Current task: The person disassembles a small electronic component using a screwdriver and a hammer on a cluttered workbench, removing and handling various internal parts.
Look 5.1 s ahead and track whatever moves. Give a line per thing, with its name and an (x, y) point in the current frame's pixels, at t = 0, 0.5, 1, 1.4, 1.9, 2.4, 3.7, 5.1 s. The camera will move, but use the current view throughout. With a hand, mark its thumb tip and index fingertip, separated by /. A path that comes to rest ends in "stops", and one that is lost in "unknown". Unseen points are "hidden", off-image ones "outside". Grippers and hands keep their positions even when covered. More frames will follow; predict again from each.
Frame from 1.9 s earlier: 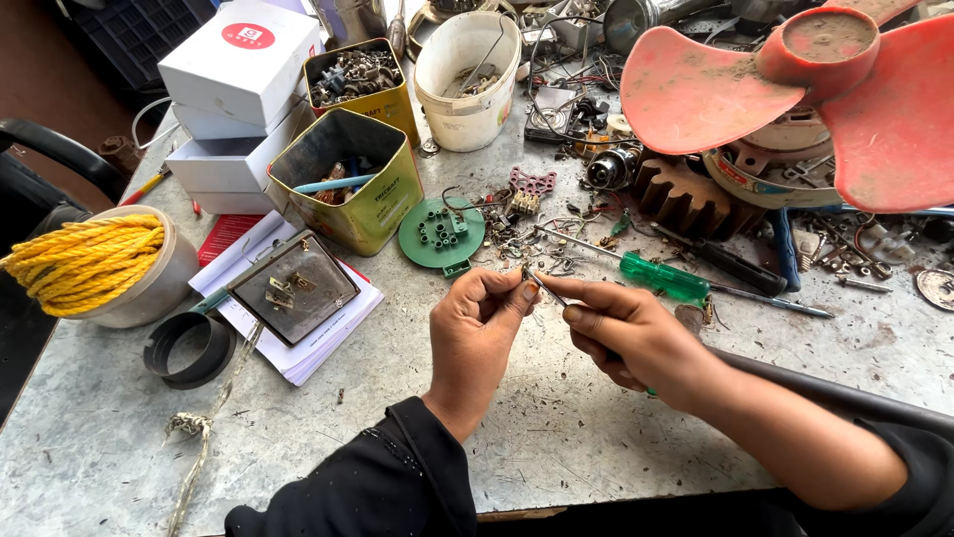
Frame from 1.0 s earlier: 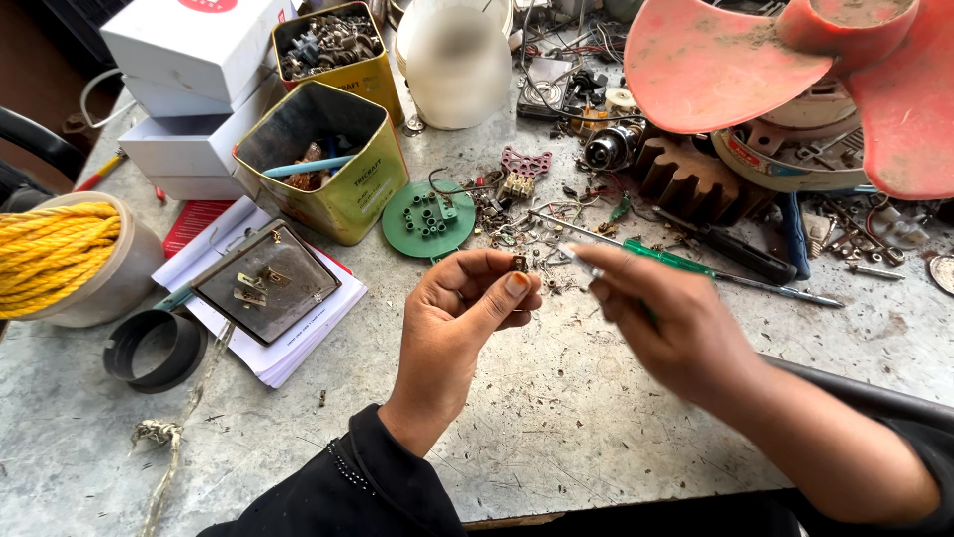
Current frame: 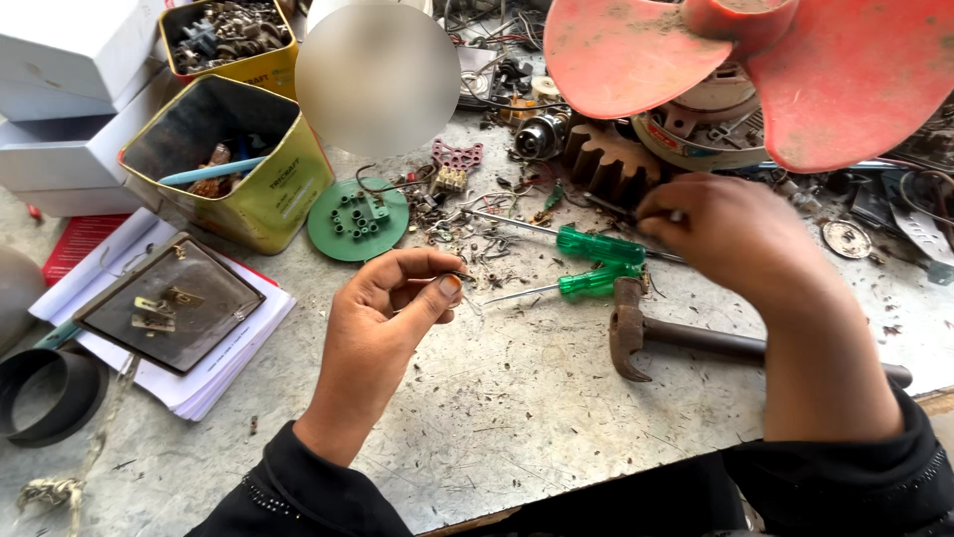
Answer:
long green-handled screwdriver: (566, 239) (553, 227) (573, 255) (490, 312) (526, 263) (567, 233) (495, 297) (472, 331)
small metal electrical component: (461, 276) (452, 287) (449, 309) (458, 328) (454, 294) (448, 285) (460, 318) hidden
left hand: (450, 282)/(458, 263) (441, 284)/(449, 261) (443, 307)/(445, 292) (445, 318)/(448, 304) (437, 296)/(436, 293) (447, 287)/(448, 281) (457, 307)/(457, 299) (447, 300)/(452, 299)
right hand: (646, 223)/(648, 213) (594, 250)/(596, 216) (679, 188)/(663, 186) (609, 263)/(602, 240) (638, 209)/(636, 201) (689, 184)/(684, 176) (593, 241)/(597, 222) (577, 297)/(589, 260)

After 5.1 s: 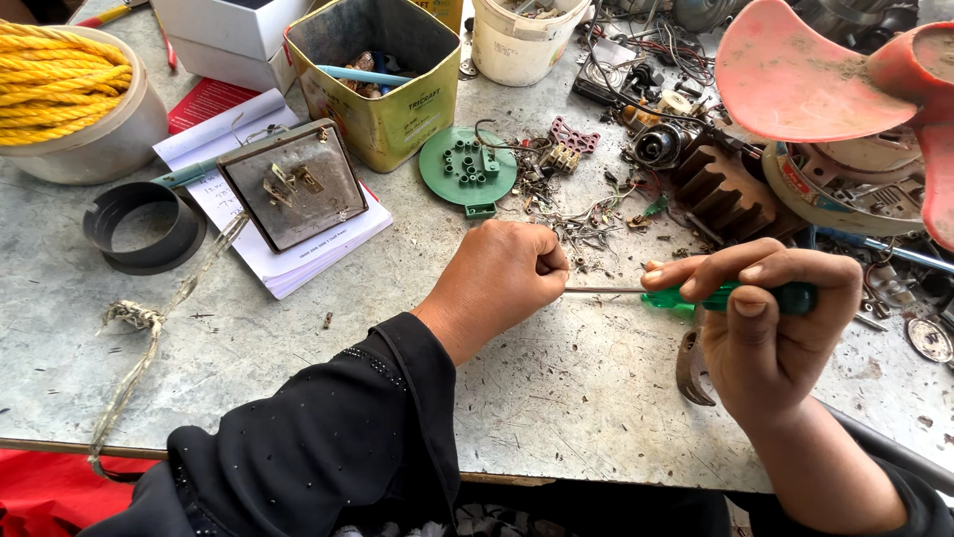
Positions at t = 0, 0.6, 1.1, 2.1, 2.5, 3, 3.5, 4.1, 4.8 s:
long green-handled screwdriver: (671, 292) (670, 301) (666, 307) (669, 288) (654, 293) (653, 297) stops
right hand: (751, 299)/(764, 269) (735, 320)/(749, 284) (729, 340)/(743, 300) (768, 328)/(772, 288) (754, 323)/(747, 290) (726, 326)/(731, 282) (746, 336)/(745, 289) (729, 347)/(733, 305) (721, 333)/(729, 294)

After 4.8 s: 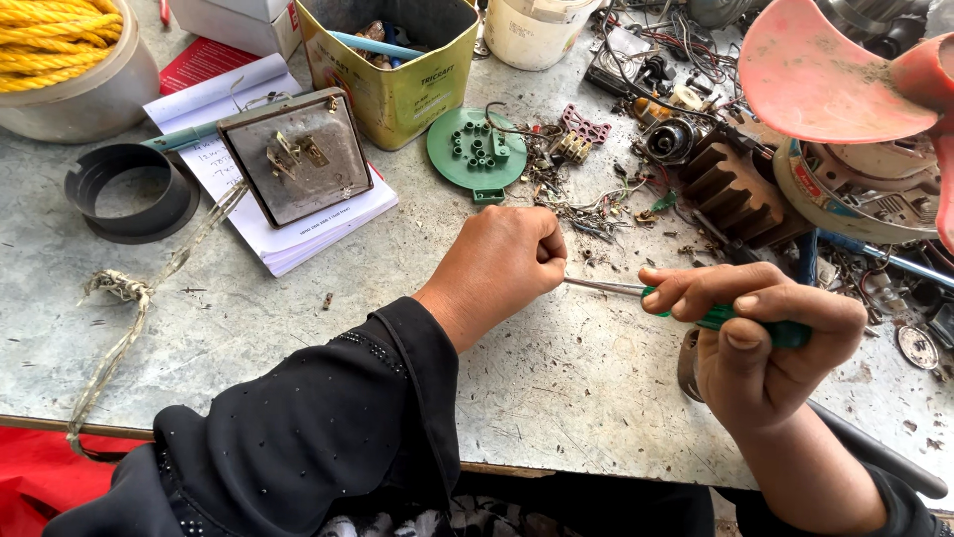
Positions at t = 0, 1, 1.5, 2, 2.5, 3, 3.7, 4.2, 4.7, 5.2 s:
short green-handled screwdriver: (648, 303) (648, 303) (648, 303) (643, 276) (625, 293) (622, 294) (644, 277) (651, 325) stops
long green-handled screwdriver: (666, 298) (737, 257) (663, 222) (674, 228) stops
small metal electrical component: hidden (569, 247) (594, 238) (576, 256) (551, 264) (556, 261) (575, 237) (632, 279) stops
left hand: (556, 261)/(555, 260) (571, 243)/(575, 229) (580, 233)/(591, 224) (573, 260)/(567, 248) (549, 274)/(545, 259) (552, 270)/(550, 259) (567, 243)/(564, 233) (624, 282)/(631, 263) stops
right hand: (745, 333)/(753, 293) (817, 308)/(850, 277) (647, 278)/(654, 266) (646, 289)/(648, 274) (626, 320)/(601, 274) (617, 325)/(592, 280) (637, 304)/(632, 274) (627, 305)/(639, 282) (653, 288)/(635, 282) (659, 290)/(642, 277)

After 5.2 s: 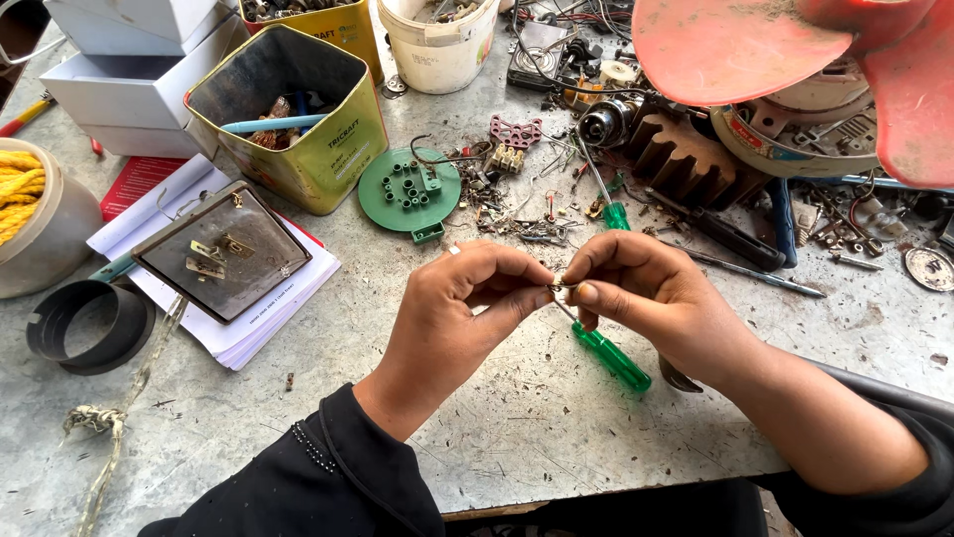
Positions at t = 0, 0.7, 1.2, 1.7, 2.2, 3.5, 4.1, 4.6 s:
small metal electrical component: (560, 288) (555, 278) (560, 279) (557, 282) (563, 276) (555, 270) stops
left hand: (544, 301)/(548, 282) (549, 299)/(554, 268) (549, 300)/(556, 268) (547, 295)/(557, 280) (550, 291)/(552, 275) (557, 287)/(555, 257) (549, 288)/(525, 292) (546, 288)/(522, 299)
right hand: (587, 293)/(573, 281) (569, 301)/(575, 276) (583, 292)/(583, 266) (586, 297)/(582, 275) (591, 284)/(575, 273) (574, 281)/(579, 265) (565, 288)/(563, 272) (567, 291)/(568, 274)

